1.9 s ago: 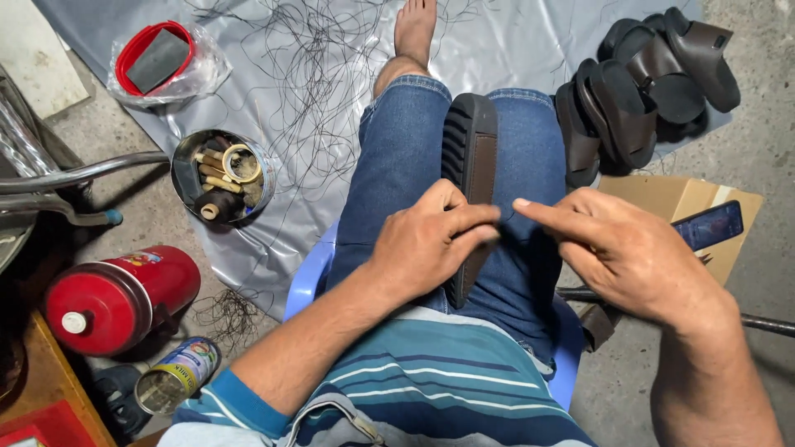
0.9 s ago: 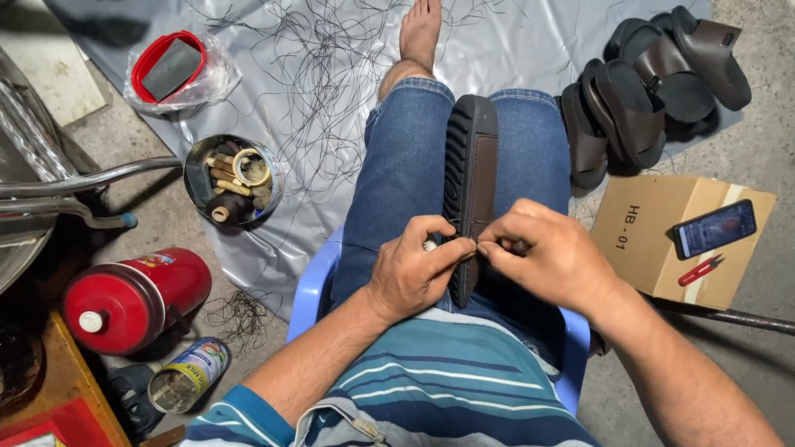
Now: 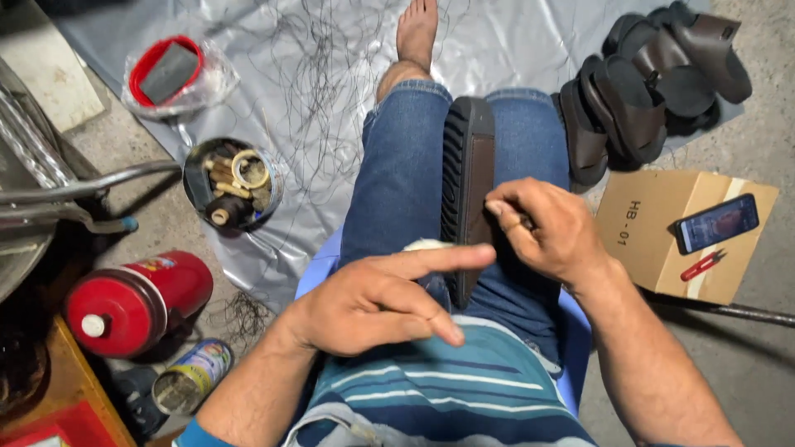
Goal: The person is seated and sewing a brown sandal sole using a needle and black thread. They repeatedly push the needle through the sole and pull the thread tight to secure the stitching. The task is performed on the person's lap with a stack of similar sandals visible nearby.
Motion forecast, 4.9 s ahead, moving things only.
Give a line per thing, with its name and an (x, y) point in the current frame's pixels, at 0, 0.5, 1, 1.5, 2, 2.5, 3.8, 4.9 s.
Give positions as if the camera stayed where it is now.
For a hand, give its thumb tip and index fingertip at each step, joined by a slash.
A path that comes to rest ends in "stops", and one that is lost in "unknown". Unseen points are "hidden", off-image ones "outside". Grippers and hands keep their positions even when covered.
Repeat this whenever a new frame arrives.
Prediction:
sewing awl needle: (522, 219) (526, 215) (488, 221) (488, 220) (483, 217) (475, 214) (515, 216) (516, 218)
black stitching thread: (483, 211) (480, 207) hidden hidden hidden hidden (485, 210) (479, 234)
left hand: (434, 326)/(455, 336) (436, 240)/(458, 213) (422, 222)/(431, 183) (455, 241)/(453, 178) (462, 240)/(460, 179) (412, 257)/(416, 260) (478, 214)/(485, 205) (432, 244)/(440, 235)
right hand: (496, 206)/(494, 201) (494, 205)/(491, 200) (520, 234)/(478, 209) (522, 233)/(479, 209) (489, 220)/(480, 206) (490, 226)/(476, 210) (499, 221)/(486, 198) (496, 217)/(500, 209)

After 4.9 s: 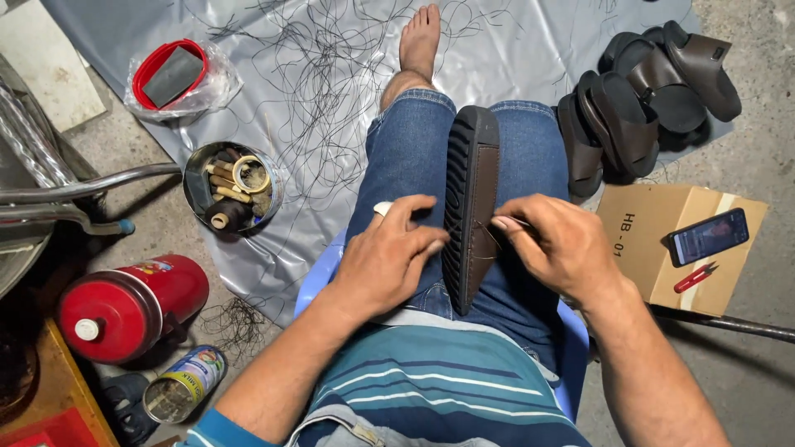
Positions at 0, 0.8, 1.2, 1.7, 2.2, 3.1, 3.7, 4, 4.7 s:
sewing awl needle: (519, 225) (515, 220) (493, 220) (493, 219) (490, 215) (487, 224) (545, 208) (527, 210) (497, 243)
black stitching thread: (483, 240) (481, 225) (468, 218) hidden hidden hidden (501, 219) (504, 218) (482, 238)
left hand: (437, 249)/(445, 240) (418, 235)/(436, 228) (448, 232)/(452, 194) (465, 240)/(465, 188) (464, 238)/(466, 188) (447, 237)/(460, 231) (458, 237)/(478, 195) (489, 232)/(492, 217) (464, 262)/(470, 255)
right hand: (500, 223)/(504, 215) (506, 252)/(499, 202) (524, 235)/(485, 210) (520, 236)/(488, 208) (500, 220)/(481, 204) (502, 235)/(479, 215) (583, 248)/(542, 200) (566, 238)/(521, 199) (491, 244)/(494, 236)

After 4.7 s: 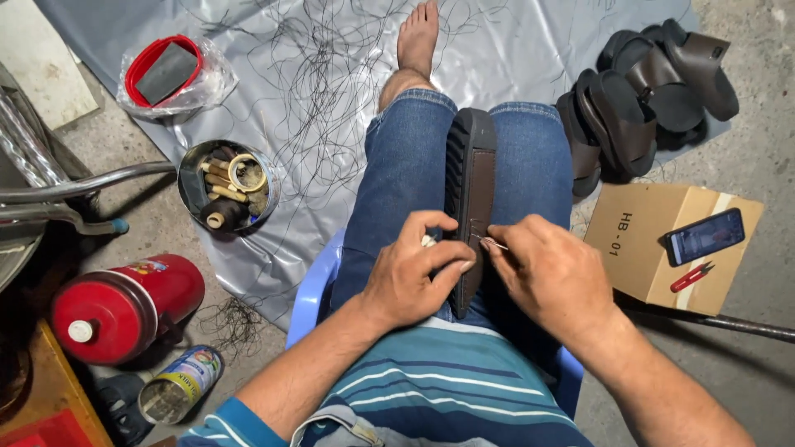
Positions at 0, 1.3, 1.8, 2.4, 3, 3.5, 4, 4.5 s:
sewing awl needle: (497, 245) (524, 220) (495, 216) (490, 213) (488, 212) (477, 208) (487, 212) (540, 202)
black stitching thread: (482, 240) (480, 211) (451, 215) hidden hidden hidden hidden (513, 214)
left hand: (464, 264)/(469, 258) (438, 235)/(460, 209) (312, 176)/(304, 161) (460, 238)/(460, 179) (465, 235)/(466, 179) (411, 250)/(416, 251) (451, 232)/(472, 201) (487, 223)/(495, 198)
right hand: (491, 246)/(494, 238) (497, 202)/(490, 200) (531, 239)/(498, 206) (521, 230)/(482, 204) (495, 221)/(480, 203) (502, 224)/(481, 205) (504, 228)/(479, 203) (583, 231)/(530, 191)

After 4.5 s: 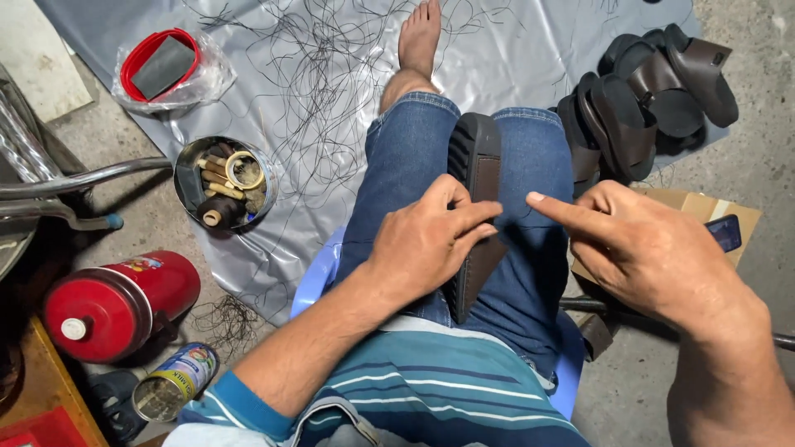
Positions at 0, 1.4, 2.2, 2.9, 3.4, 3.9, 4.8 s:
sewing awl needle: (542, 210) (521, 238) (530, 232) (492, 213) (492, 211) (490, 210) (488, 205)
black stitching thread: (514, 222) (493, 249) (485, 214) hidden hidden hidden hidden
left hand: (489, 232)/(497, 206) (432, 237)/(442, 216) (443, 230)/(461, 206) (463, 239)/(464, 173) (464, 237)/(464, 174) (467, 235)/(464, 176) (461, 234)/(472, 225)
right hand: (585, 239)/(532, 199) (504, 238)/(503, 226) (500, 220)/(493, 209) (527, 227)/(485, 204) (527, 228)/(485, 202) (503, 217)/(484, 200) (513, 225)/(485, 197)

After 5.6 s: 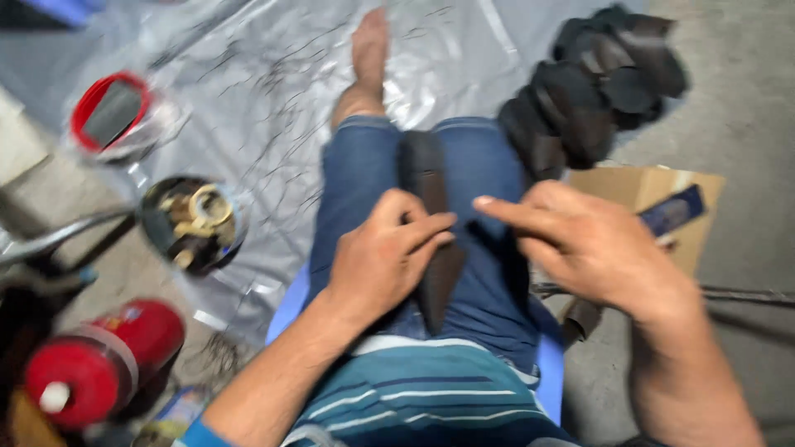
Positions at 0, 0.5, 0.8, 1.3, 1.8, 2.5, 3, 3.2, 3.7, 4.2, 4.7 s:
sewing awl needle: (442, 227) (443, 229) (464, 237) (492, 224) (488, 208) (448, 226) (443, 215) (445, 217) (442, 218) hidden hidden
black stitching thread: hidden (441, 236) (438, 244) (446, 229) (437, 208) (387, 232) hidden hidden hidden hidden hidden
left hand: (445, 238)/(452, 216) (428, 253)/(431, 242) (424, 256)/(431, 245) (394, 245)/(400, 223) (423, 277)/(405, 210) (291, 206)/(285, 178) (420, 242)/(412, 178) (421, 241)/(413, 179) (423, 240)/(416, 178) (382, 241)/(389, 231) (403, 251)/(408, 254)
right hand: (527, 237)/(480, 202) (454, 234)/(462, 229) (452, 258)/(450, 255) (480, 227)/(471, 206) (455, 205)/(450, 202) (487, 240)/(444, 219) (482, 227)/(438, 206) (483, 228)/(438, 209) (456, 225)/(435, 209) (454, 232)/(437, 209) (457, 235)/(440, 211)

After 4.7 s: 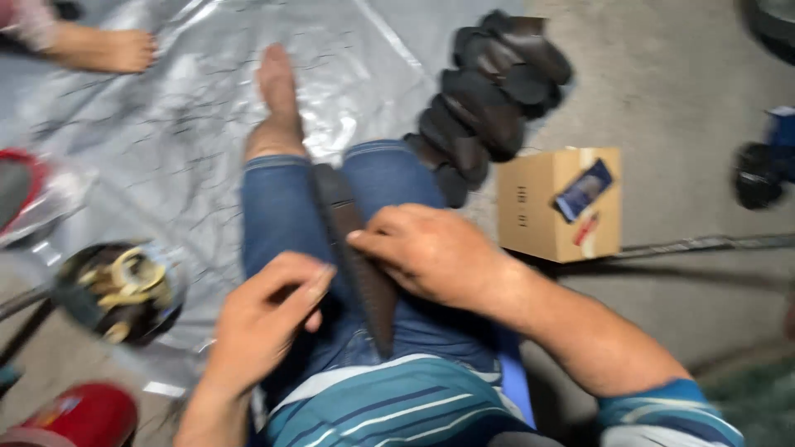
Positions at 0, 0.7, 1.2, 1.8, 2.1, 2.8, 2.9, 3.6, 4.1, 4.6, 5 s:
brown sandal with black sole: (356, 256) (338, 262) (347, 264) (345, 268) (347, 267) (344, 268) stops
sewing awl needle: hidden (402, 210) (394, 227) (393, 246) (364, 241) (448, 217) (377, 267) (378, 245) (408, 209) (355, 240) (356, 241)
black stitching thread: hidden (365, 229) (352, 231) (358, 252) (352, 241) (348, 260) (346, 256) (341, 239) (299, 262) hidden hidden
left hand: (321, 286)/(329, 288) (333, 265)/(334, 220) (346, 239)/(350, 225) (350, 259)/(352, 247) (347, 269)/(352, 264) (323, 289)/(310, 244) (312, 281)/(310, 246) (313, 273)/(319, 248) (174, 272)/(168, 247) (337, 277)/(302, 220) (340, 275)/(310, 218)
right hand: (371, 259)/(350, 238) (436, 233)/(389, 202) (356, 229)/(346, 220) (356, 250)/(366, 257) (367, 244)/(372, 235) (405, 224)/(409, 167) (374, 259)/(356, 222) (348, 231)/(350, 231) (431, 229)/(386, 198) (394, 241)/(344, 237) (387, 246)/(349, 231)

